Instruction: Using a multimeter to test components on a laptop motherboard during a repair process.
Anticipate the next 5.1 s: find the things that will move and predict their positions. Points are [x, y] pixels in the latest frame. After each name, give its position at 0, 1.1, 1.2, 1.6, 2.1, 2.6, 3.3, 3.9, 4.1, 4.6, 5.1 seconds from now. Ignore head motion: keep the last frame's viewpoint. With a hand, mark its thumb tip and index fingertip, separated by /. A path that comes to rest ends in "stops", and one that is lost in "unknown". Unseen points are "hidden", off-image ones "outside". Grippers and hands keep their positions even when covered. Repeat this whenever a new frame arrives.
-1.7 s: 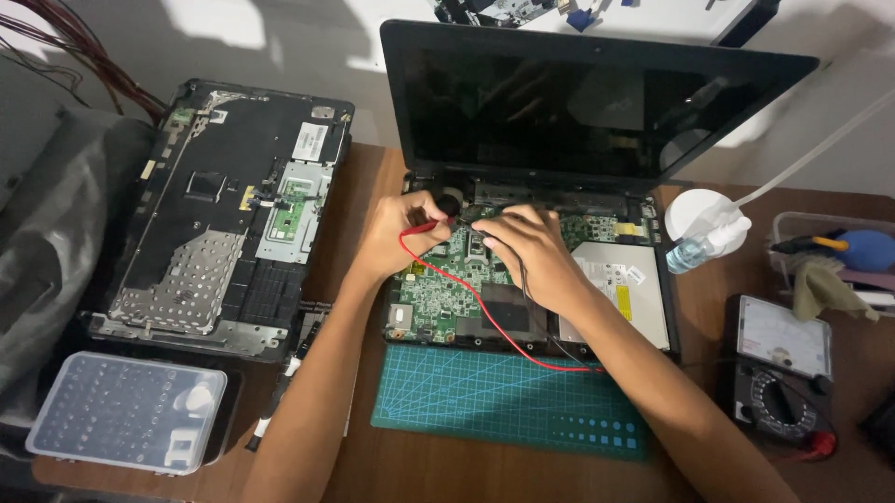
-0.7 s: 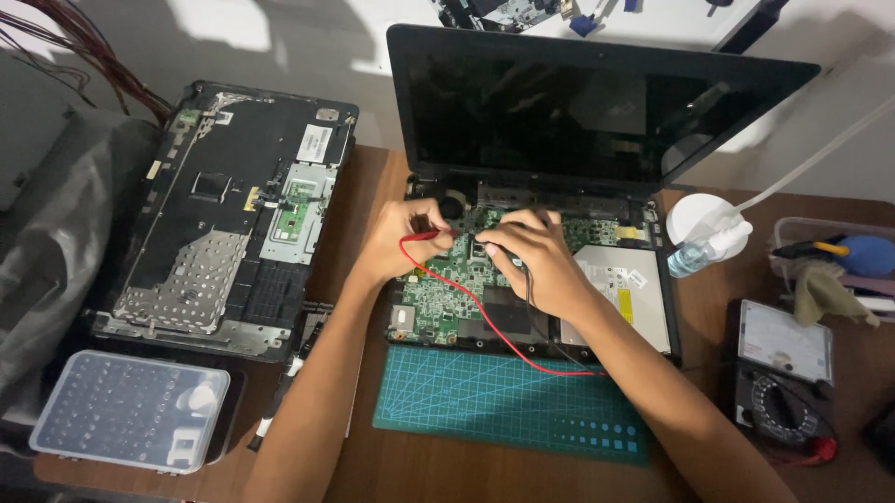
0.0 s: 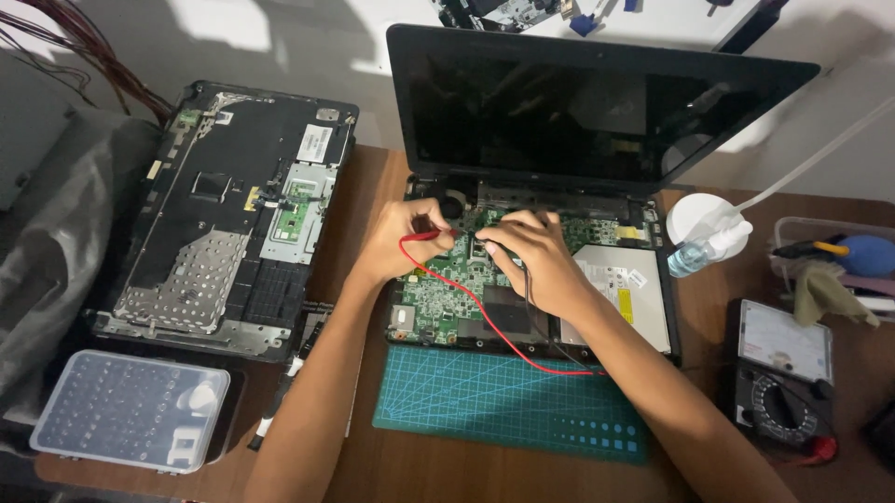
red multimeter probe with lead: [425, 236] [428, 237] [429, 237] [437, 240] [445, 234] [457, 235] [482, 231] [492, 236] [489, 234] [487, 238] [478, 238]
black multimeter probe with lead: [494, 245] [494, 248] [496, 248] [500, 246] [514, 235] [541, 219] [564, 234] [545, 246] [549, 242] [555, 242] [561, 241]
left hand: [461, 241]/[452, 230] [462, 242]/[452, 228] [462, 245]/[453, 229] [461, 252]/[458, 234] [467, 242]/[466, 227] [479, 244]/[476, 231] [500, 238]/[505, 222] [505, 236]/[512, 226] [507, 235]/[513, 224] [501, 242]/[510, 230] [496, 248]/[505, 239]
right hand: [491, 244]/[476, 238] [487, 250]/[474, 241] [490, 247]/[476, 239] [488, 247]/[478, 237] [498, 235]/[493, 239] [526, 216]/[517, 215] [548, 229]/[536, 226] [535, 240]/[529, 233] [536, 242]/[528, 234] [543, 239]/[529, 241] [533, 239]/[530, 237]

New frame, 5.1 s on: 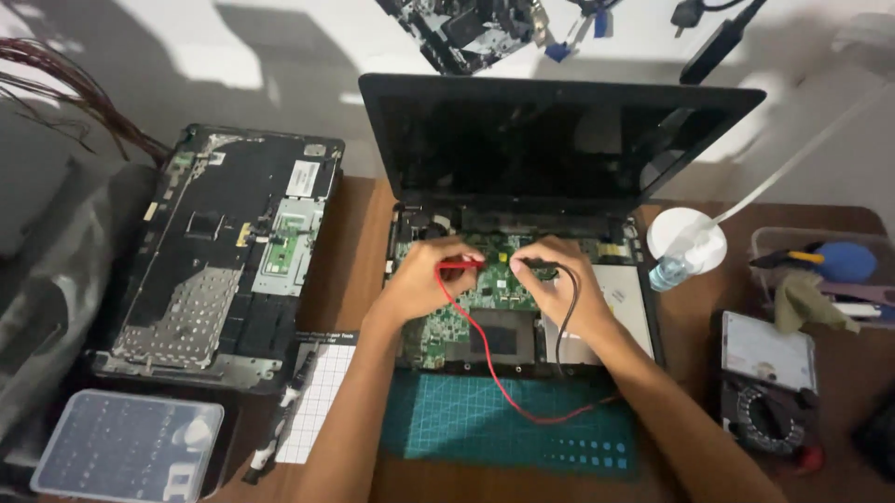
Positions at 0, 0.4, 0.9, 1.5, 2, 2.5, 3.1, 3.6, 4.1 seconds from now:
black multimeter probe with lead: [540, 264] [540, 258] [538, 259] [533, 264] [531, 265] [532, 269] [521, 287] [515, 280] [569, 252]
left hand: [477, 273]/[486, 264] [477, 279]/[487, 272] [482, 280]/[493, 272] [483, 285]/[493, 275] [485, 287]/[492, 277] [485, 287]/[494, 276] [502, 289]/[490, 283] [501, 281]/[486, 276] [493, 265]/[478, 274]
right hand: [513, 262]/[510, 261] [516, 256]/[519, 273] [514, 254]/[519, 279] [509, 259]/[516, 276] [507, 261]/[517, 279] [506, 261]/[527, 281] [501, 280]/[512, 283] [506, 276]/[495, 266] [554, 236]/[550, 261]

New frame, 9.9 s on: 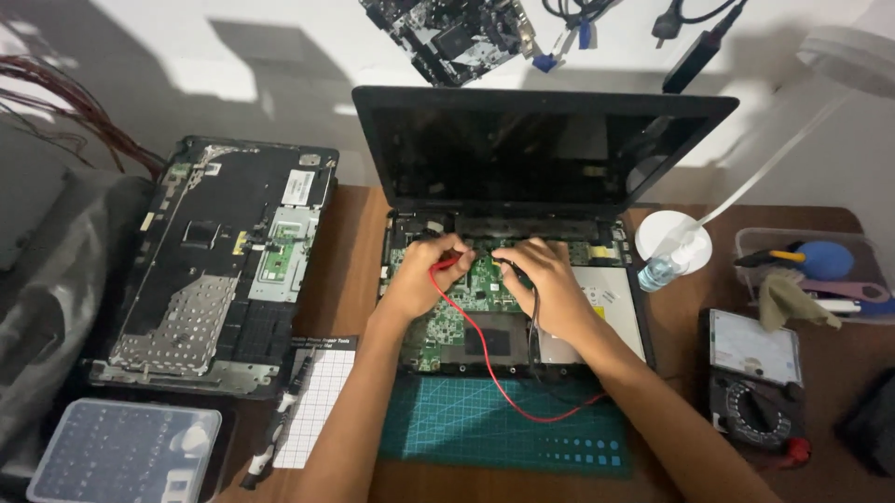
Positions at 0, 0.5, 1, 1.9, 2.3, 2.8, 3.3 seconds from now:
left hand: [474, 265]/[469, 260] [475, 264]/[469, 263] [477, 262]/[473, 260] [476, 259]/[471, 262] [476, 265]/[468, 264] [475, 275]/[468, 270] [483, 284]/[474, 278]
right hand: [507, 266]/[491, 258] [506, 267]/[491, 258] [507, 266]/[492, 258] [507, 268]/[492, 261] [508, 268]/[493, 261] [512, 275]/[497, 277] [512, 276]/[496, 278]

